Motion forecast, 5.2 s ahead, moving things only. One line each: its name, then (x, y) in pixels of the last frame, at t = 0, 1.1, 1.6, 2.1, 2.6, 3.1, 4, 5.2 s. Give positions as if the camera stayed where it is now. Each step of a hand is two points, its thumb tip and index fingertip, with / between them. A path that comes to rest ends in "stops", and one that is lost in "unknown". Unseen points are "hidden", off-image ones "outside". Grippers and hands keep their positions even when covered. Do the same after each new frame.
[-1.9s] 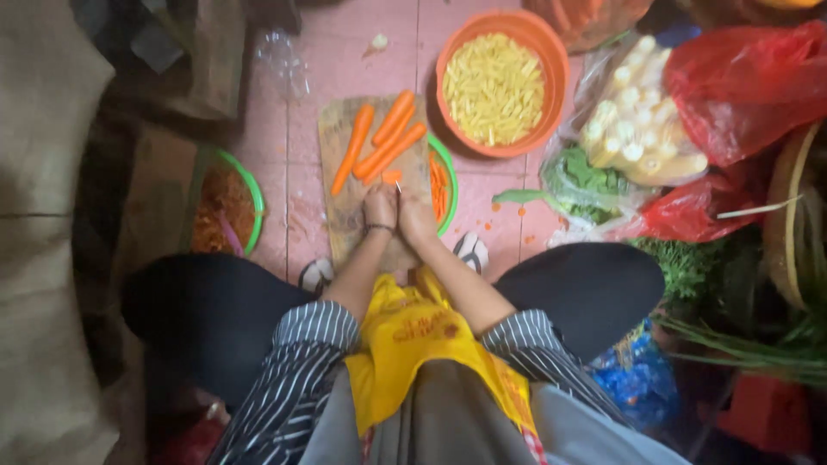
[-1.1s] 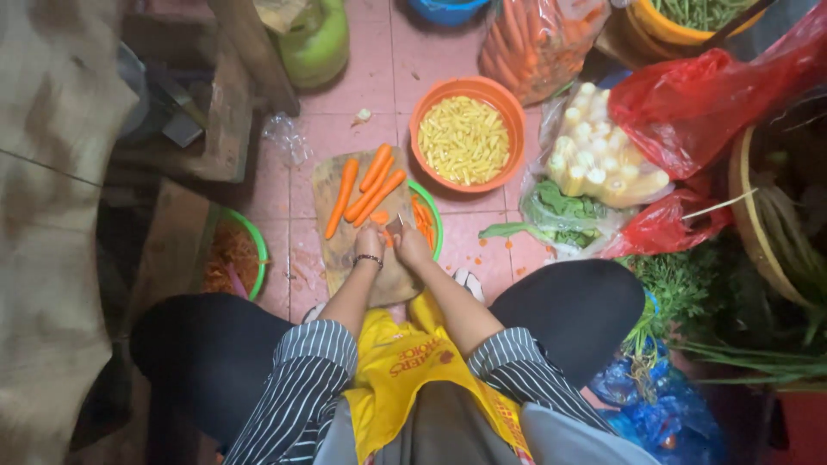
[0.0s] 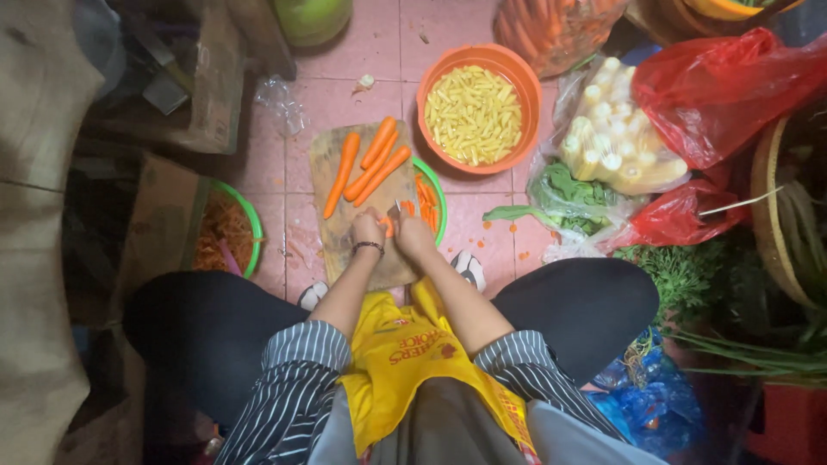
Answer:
small kitchen knife: (395, 212) (396, 216) (395, 206) (434, 196) (436, 191) (393, 217) hidden (422, 185)
wooden cutting board: (367, 205) (367, 205) (367, 205) (369, 202) (351, 200) (318, 209) (317, 210) (379, 199)
small carrot slices: (386, 225) (412, 210) (412, 210) hidden hidden hidden hidden hidden
left hand: (382, 224)/(378, 219) (385, 221)/(382, 221) (355, 201)/(353, 194) (313, 217)/(312, 229) (306, 216)/(299, 227) (269, 226)/(270, 238) (269, 225)/(271, 240) (353, 202)/(339, 179)
right hand: (396, 221)/(404, 214) (395, 219)/(401, 220) (394, 221)/(399, 214) (436, 201)/(441, 200) (444, 195)/(445, 196) (402, 221)/(401, 215) (424, 180)/(426, 184) (419, 195)/(422, 194)

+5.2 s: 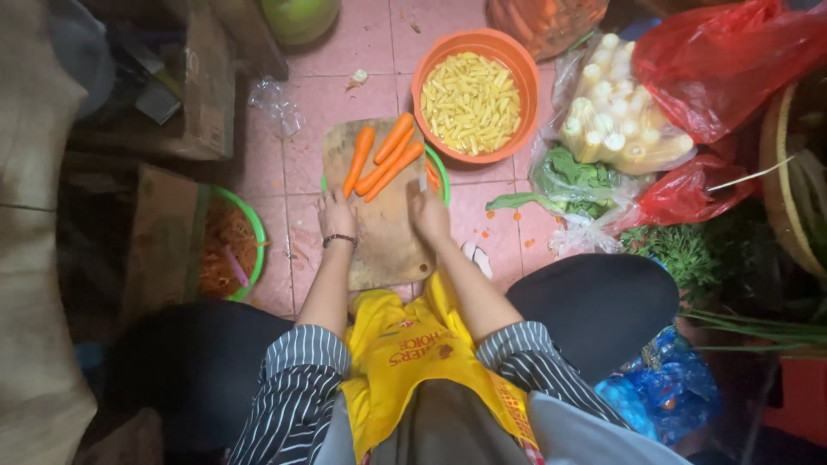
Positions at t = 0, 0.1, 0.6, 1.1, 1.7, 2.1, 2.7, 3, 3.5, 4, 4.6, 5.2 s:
small kitchen knife: (420, 186) (405, 196) (407, 193) (399, 182) (391, 201) (389, 205) (461, 204) (445, 208) (404, 207) (403, 202) (397, 206) (394, 199)
long peeled carrot: (357, 163) (357, 163) (279, 230) (308, 232) (271, 172) (296, 162) (271, 267) (298, 328) (276, 309) (259, 284) (276, 271) (276, 399)
left hand: (353, 207)/(338, 186) (344, 201)/(337, 188) (357, 218)/(337, 194) (372, 240)/(372, 218) (385, 227)/(388, 213) (387, 229)/(389, 216) (378, 221)/(367, 191) (356, 249)/(350, 233) (363, 250)/(356, 233) (356, 248)/(355, 237) (359, 247)/(356, 235) (364, 252)/(355, 230)
right hand: (417, 196)/(420, 195) (410, 206)/(413, 200) (406, 206)/(417, 193) (408, 198)/(409, 189) (401, 217)/(402, 211) (399, 215)/(399, 211) (465, 217)/(469, 210) (451, 218)/(458, 213) (407, 219)/(419, 205) (414, 216)/(417, 209) (407, 214)/(406, 209) (403, 209)/(403, 205)

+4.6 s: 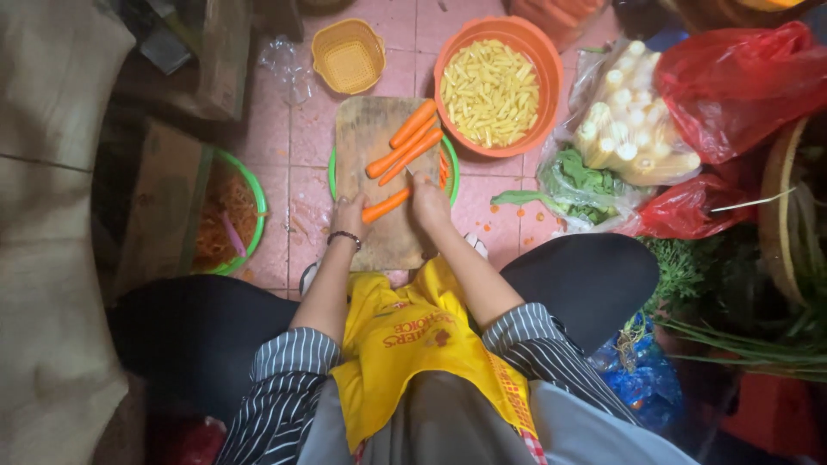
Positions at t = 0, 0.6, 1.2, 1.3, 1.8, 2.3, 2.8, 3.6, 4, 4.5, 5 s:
small kitchen knife: (411, 177) (409, 170) (399, 184) (395, 187) (391, 183) (389, 179) (386, 189) (392, 194) stops
left hand: (366, 216)/(365, 203) (371, 222)/(365, 198) (375, 223)/(369, 206) (375, 221)/(370, 206) (377, 218)/(372, 201) (377, 222)/(374, 205) (383, 208)/(381, 197) (384, 214)/(383, 198) (390, 205)/(383, 200) stops
right hand: (421, 187)/(420, 181) (418, 181)/(417, 177) (404, 189)/(404, 187) (404, 195)/(403, 188) (404, 195)/(404, 190) (400, 185)/(401, 183) (398, 203)/(398, 191) (406, 206)/(409, 201) (409, 210)/(411, 206) (410, 215)/(408, 205) (410, 203)/(412, 202)

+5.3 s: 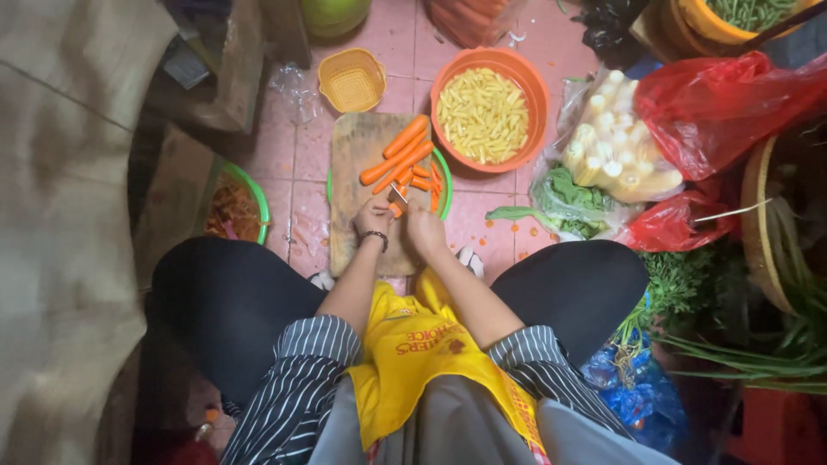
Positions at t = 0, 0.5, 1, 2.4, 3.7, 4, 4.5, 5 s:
small kitchen knife: (398, 195) (396, 201) (406, 194) (404, 203) stops
left hand: (394, 210)/(387, 206) (397, 212)/(392, 210) (392, 208)/(388, 203) (397, 217)/(396, 218) (399, 219)/(348, 181) stops

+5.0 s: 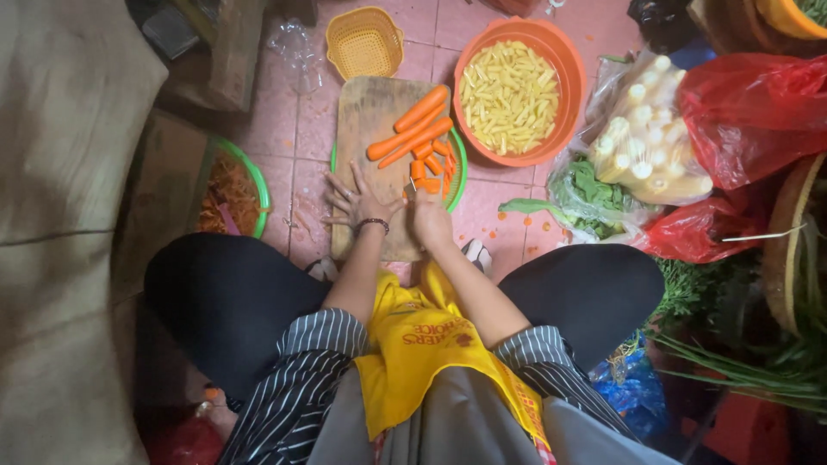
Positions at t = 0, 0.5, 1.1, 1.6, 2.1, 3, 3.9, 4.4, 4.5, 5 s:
small kitchen knife: (412, 189) (417, 186) (409, 190) (435, 180) (414, 191) (407, 187) (442, 177) (398, 179) (416, 172) (421, 174)
thick carrot chunk: (429, 185) (429, 185) (429, 185) (429, 185) (429, 185) (429, 185) (391, 182) (370, 181) (373, 186) (378, 185)
left hand: (404, 203)/(348, 160) (405, 200)/(350, 158) (398, 202)/(388, 178) (398, 202)/(400, 195) (397, 196)/(394, 189) (395, 193)/(397, 192) (418, 179)/(415, 167) (362, 181)/(363, 166) (371, 192)/(367, 173) (386, 194)/(374, 169)
right hand: (419, 204)/(420, 200) (417, 199)/(425, 197) (411, 203)/(414, 198) (434, 189)/(441, 185) (409, 205)/(419, 201) (409, 196)/(413, 191) (443, 187)/(453, 180) (393, 191)/(402, 189) (410, 184)/(417, 184) (417, 187)/(427, 183)

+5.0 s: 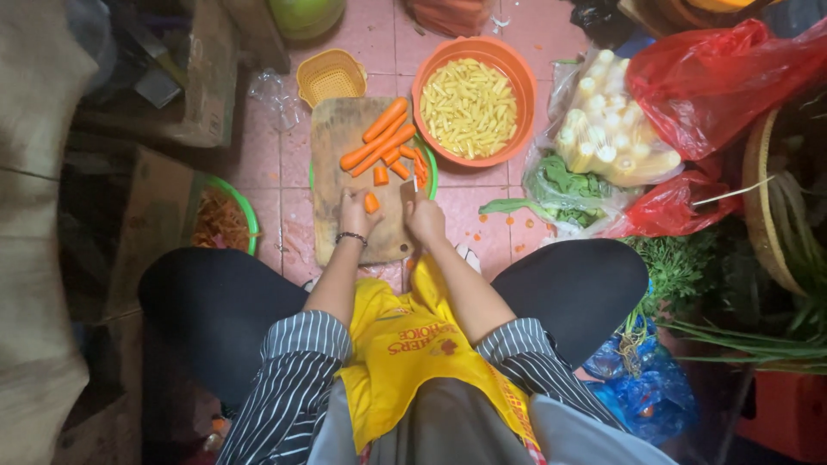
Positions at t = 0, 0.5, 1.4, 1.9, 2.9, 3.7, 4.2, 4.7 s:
small kitchen knife: (411, 190) (391, 198) (401, 193) (399, 200) (405, 191) (401, 192) (412, 194) (397, 195)
thick carrot chunk: (371, 203) (380, 208) (393, 206) (395, 210) (399, 205) (398, 199) (383, 202) (391, 206)
left hand: (382, 213)/(368, 192) (387, 219)/(377, 194) (391, 212)/(387, 200) (392, 209)/(393, 203) (392, 204)/(394, 206) (397, 197)/(397, 200) (381, 208)/(376, 197) (393, 210)/(390, 201)
right hand: (409, 202)/(419, 197) (390, 212)/(398, 207) (403, 207)/(409, 204) (406, 211)/(409, 207) (404, 202)/(411, 201) (405, 203)/(409, 201) (410, 205)/(418, 200) (402, 208)/(408, 199)

